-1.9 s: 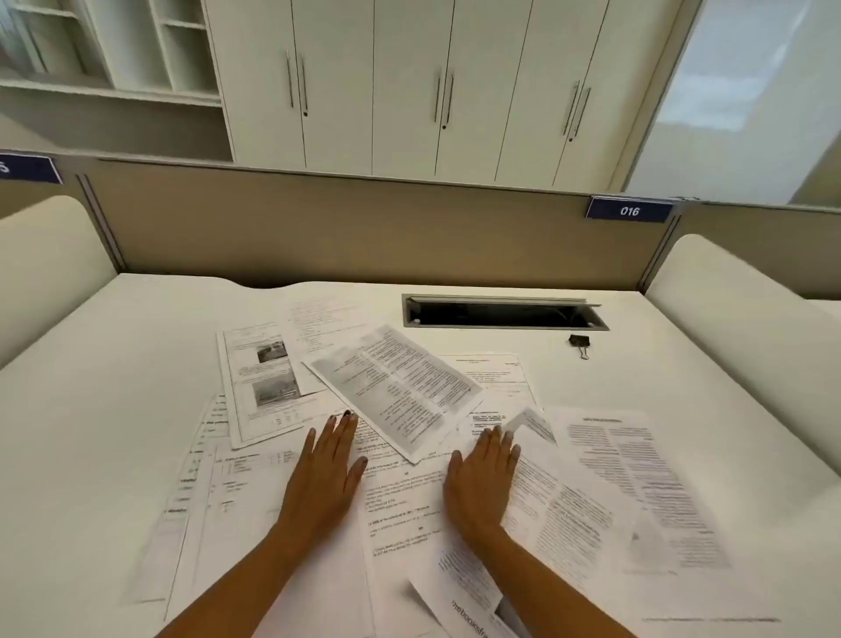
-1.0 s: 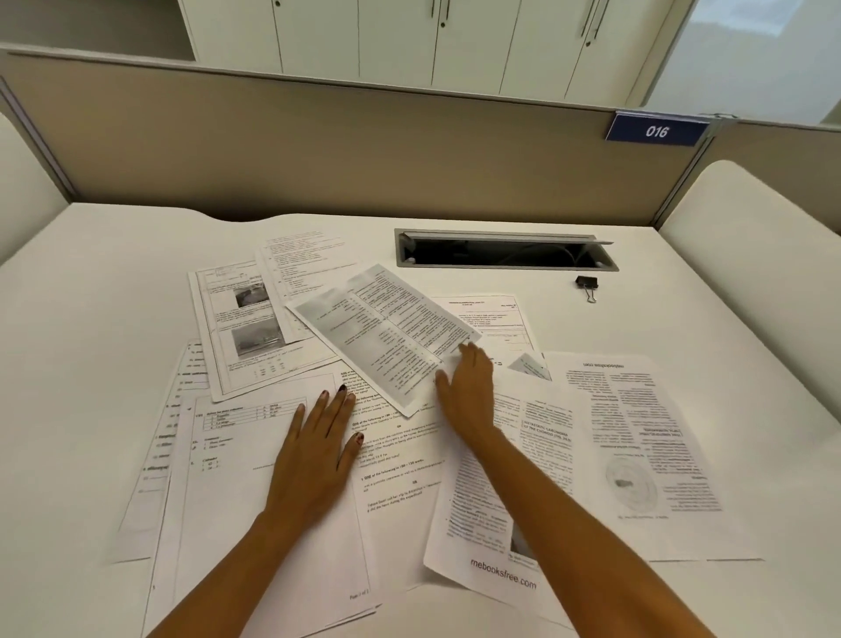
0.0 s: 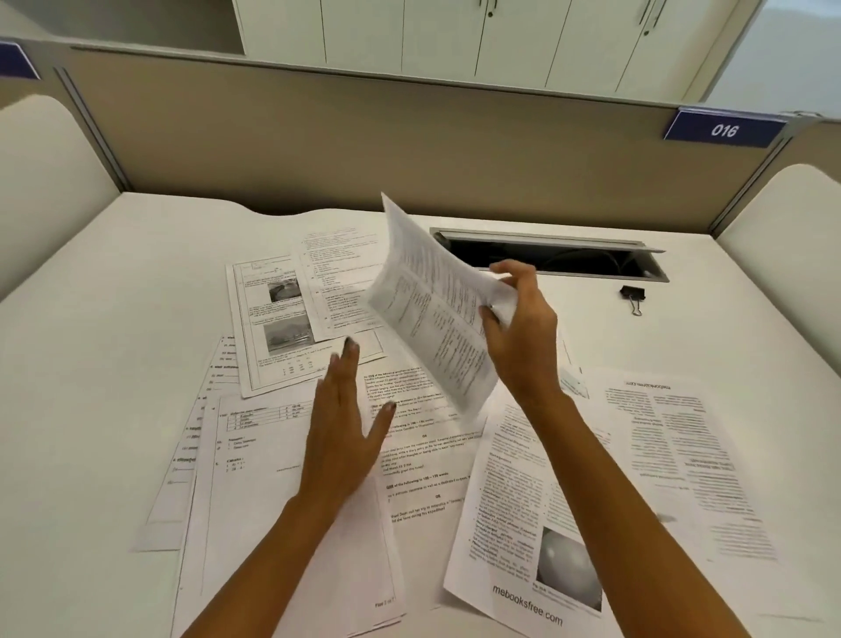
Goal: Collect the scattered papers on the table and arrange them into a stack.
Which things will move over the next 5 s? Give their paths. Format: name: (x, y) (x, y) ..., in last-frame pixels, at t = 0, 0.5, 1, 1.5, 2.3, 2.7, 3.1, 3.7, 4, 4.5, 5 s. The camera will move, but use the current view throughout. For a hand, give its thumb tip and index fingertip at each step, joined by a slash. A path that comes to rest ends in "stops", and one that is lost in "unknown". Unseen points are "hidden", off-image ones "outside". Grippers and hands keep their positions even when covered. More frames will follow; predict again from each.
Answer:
grey two-column question sheet: (436, 309) (469, 322) (527, 431) (490, 436) (533, 448) (481, 392) (477, 363) (487, 382) (493, 377) (490, 373) (491, 364)
mebooksfree.com page with photo: (532, 506) (532, 506) (532, 506) (575, 519) (666, 416) (615, 292) (519, 198) hidden hidden hidden hidden
left hand: (395, 399)/(354, 344) (403, 320)/(393, 307) (458, 369)/(453, 371) (436, 393)/(431, 390) (517, 362)/(503, 339) (436, 319)/(426, 301) (402, 325)/(396, 319) (410, 367)/(404, 358) (406, 376)/(407, 366) (405, 398)/(408, 397) (401, 387)/(405, 387)
right hand: (467, 303)/(494, 272) (550, 270)/(596, 217) (608, 440)/(612, 428) (566, 539)/(635, 534) (549, 349)/(545, 331) (713, 322)/(640, 269) (552, 377)/(556, 350) (547, 411)/(562, 389) (565, 410)/(561, 396) (554, 438)/(546, 424) (552, 432)/(553, 419)

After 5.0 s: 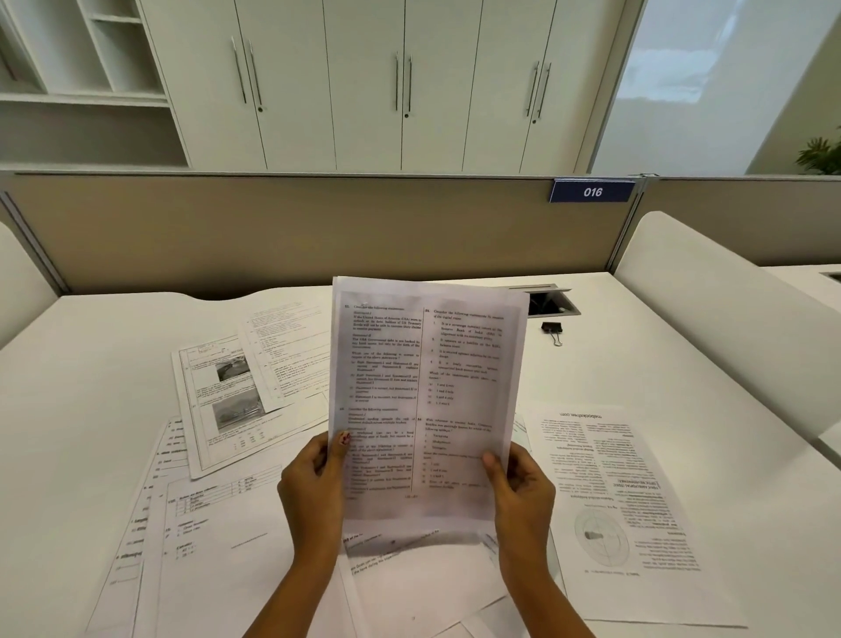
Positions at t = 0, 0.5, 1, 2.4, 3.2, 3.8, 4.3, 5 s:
grey two-column question sheet: (422, 401) (422, 396) (402, 410) (438, 427) (390, 407) (381, 435) (383, 478) (376, 409)
text page with circular diagram: (622, 502) (622, 502) (622, 502) (564, 410) (495, 399) hidden hidden hidden
left hand: (344, 435)/(349, 435) (345, 428)/(350, 426) (333, 431)/(328, 422) (365, 393)/(364, 383) (305, 395)/(297, 384) (300, 429)/(299, 422) (321, 471)/(295, 464) (299, 402)/(288, 383)
right hand: (486, 455)/(487, 444) (488, 446)/(489, 438) (556, 445)/(557, 435) (502, 361)/(511, 357) (499, 379)/(476, 368) (469, 414)/(431, 414) (436, 439)/(435, 419) (439, 418)/(447, 396)

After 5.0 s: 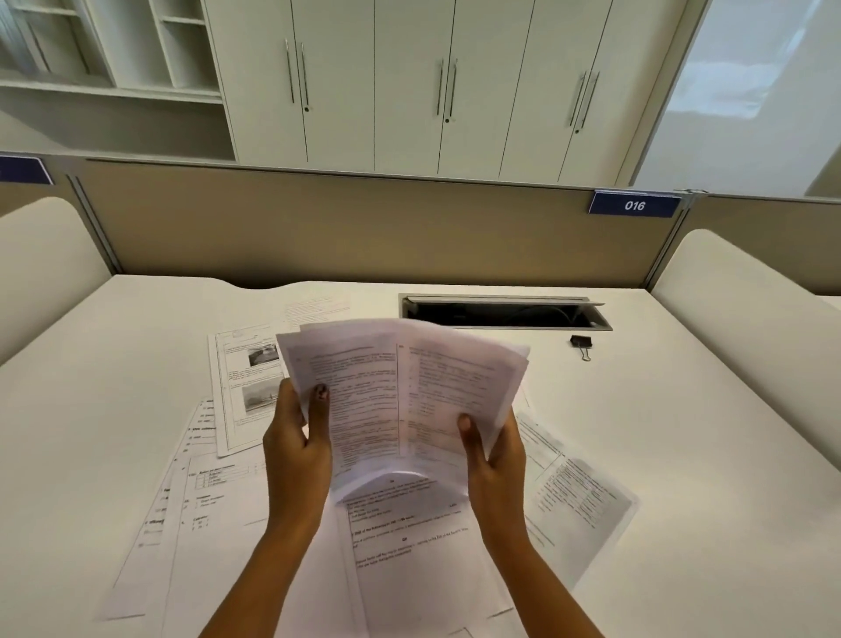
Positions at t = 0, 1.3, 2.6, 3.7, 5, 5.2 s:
grey two-column question sheet: (399, 405) (378, 414) (362, 440) (393, 406) (403, 422) (404, 414)
grey two-column exam page: (565, 500) (565, 500) (530, 485) (485, 324) hidden hidden
left hand: (327, 391)/(317, 372) (305, 422)/(308, 423) (299, 451)/(303, 449) (323, 417)/(328, 404) (329, 429)/(326, 414) (322, 429)/(323, 418)
right hand: (461, 421)/(470, 400) (508, 470)/(520, 455) (559, 511)/(585, 507) (479, 410)/(471, 392) (462, 449)/(471, 422) (469, 447)/(475, 424)

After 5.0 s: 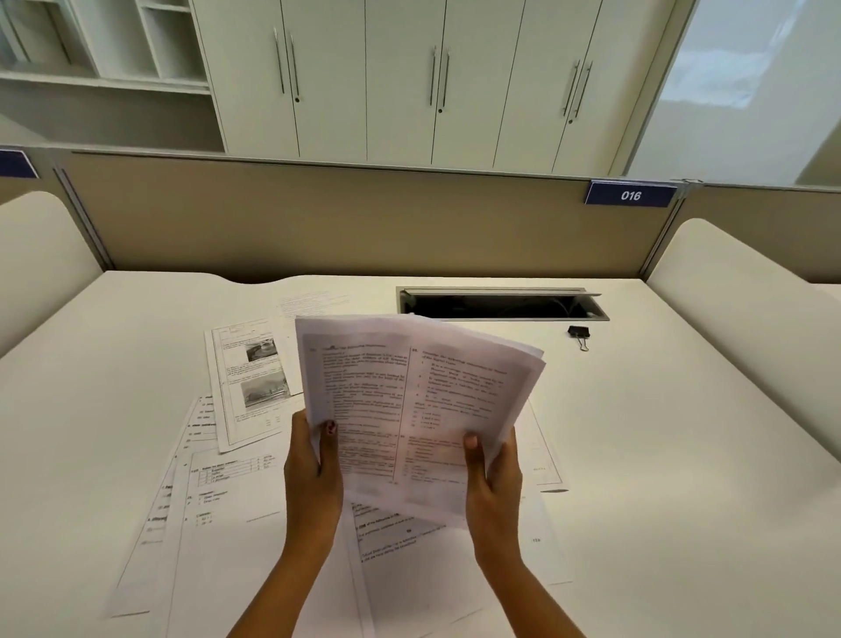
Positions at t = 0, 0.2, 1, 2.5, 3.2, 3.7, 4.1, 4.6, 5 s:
grey two-column question sheet: (407, 414) (409, 406) (346, 415) (337, 427) (300, 414) (292, 387) hidden hidden hidden
white multiple-choice exam sheets: (539, 454) (539, 454) (539, 454) (509, 378) (395, 400) (393, 386) (384, 358) (385, 373) (383, 373)
left hand: (333, 422)/(330, 407) (326, 423)/(327, 411) (285, 450)/(285, 434) (281, 464)/(282, 448) (315, 470)/(320, 464) (308, 445)/(313, 432) (310, 387)/(284, 374) (306, 389)/(287, 381) (324, 422)/(311, 404)
right hand: (467, 439)/(475, 413) (475, 437)/(479, 415) (484, 476)/(521, 463) (558, 372)/(560, 373) (462, 396)/(472, 393) (438, 423)/(444, 405) (433, 402)/(454, 385) (462, 408)/(457, 403) (447, 427)/(441, 417)

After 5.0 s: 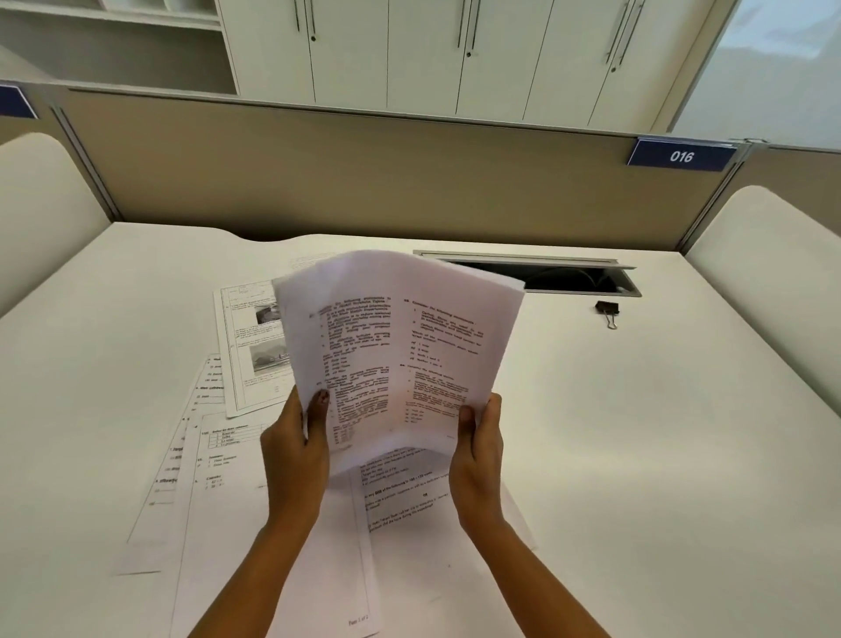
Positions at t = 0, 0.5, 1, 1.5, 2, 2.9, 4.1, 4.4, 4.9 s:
white multiple-choice exam sheets: (396, 358) (315, 385) (308, 419) (288, 377) (281, 357) hidden hidden hidden hidden
single-column English question sheet: (418, 500) (427, 493) (463, 401) (400, 372) (381, 391) (374, 366) (201, 460) (207, 465) (209, 491)
mostly blank bordered sheets: (250, 513) (250, 513) (250, 513) (250, 513) (250, 513) (250, 513) (366, 553) (360, 558) (421, 484)
fill-in-the-blank worksheet: (166, 467) (166, 467) (166, 467) (166, 467) (166, 467) (166, 467) outside outside (139, 526)
left hand: (331, 398)/(318, 377) (259, 415)/(266, 414) (250, 439)/(256, 435) (299, 429)/(304, 428) (286, 408)/(285, 384) (287, 387)/(289, 369) (102, 504)/(98, 483) (111, 506)/(107, 487) (105, 534)/(107, 509)
right hand: (462, 409)/(456, 398) (454, 473)/(494, 461) (540, 405)/(536, 408) (475, 386)/(476, 388) (442, 414)/(457, 401) (446, 402)/(450, 392) (434, 461)/(447, 436) (406, 485)/(445, 474) (499, 437)/(506, 446)

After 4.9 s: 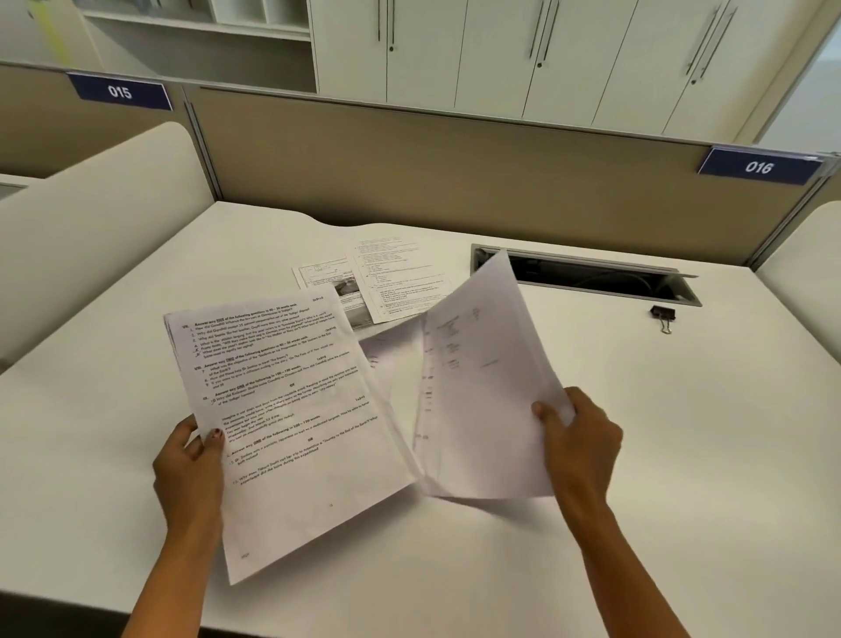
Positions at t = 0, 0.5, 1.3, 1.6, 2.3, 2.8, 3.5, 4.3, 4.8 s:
single-column English question sheet: (289, 418) (300, 424) (308, 302) hidden hidden hidden hidden hidden hidden
mostly blank bordered sheets: (486, 395) (428, 350) (405, 343) (420, 304) (443, 307) (442, 311) (450, 325) (314, 300) (297, 283)
lightly printed question page: (397, 276) (397, 276) (397, 276) (397, 276) (397, 276) (397, 276) (397, 276) (397, 276) (410, 265)
worksheet with two photos: (344, 300) (344, 300) (344, 300) (344, 300) (344, 300) (344, 300) (344, 300) (344, 300) (371, 286)
left hand: (218, 430)/(218, 413) (264, 425)/(261, 407) (298, 370)/(309, 348) (336, 328)/(330, 318) (340, 326)/(342, 322) (357, 358)/(351, 337) (373, 374)/(374, 367) (291, 371)/(289, 364) (284, 351)/(283, 343)
right hand: (546, 402)/(552, 410) (500, 369)/(512, 376) (462, 395)/(476, 371) (474, 364)/(503, 349) (504, 368)/(510, 362) (496, 386)/(494, 377) (497, 398)/(497, 380) (437, 337)/(433, 328) (416, 335)/(420, 315)

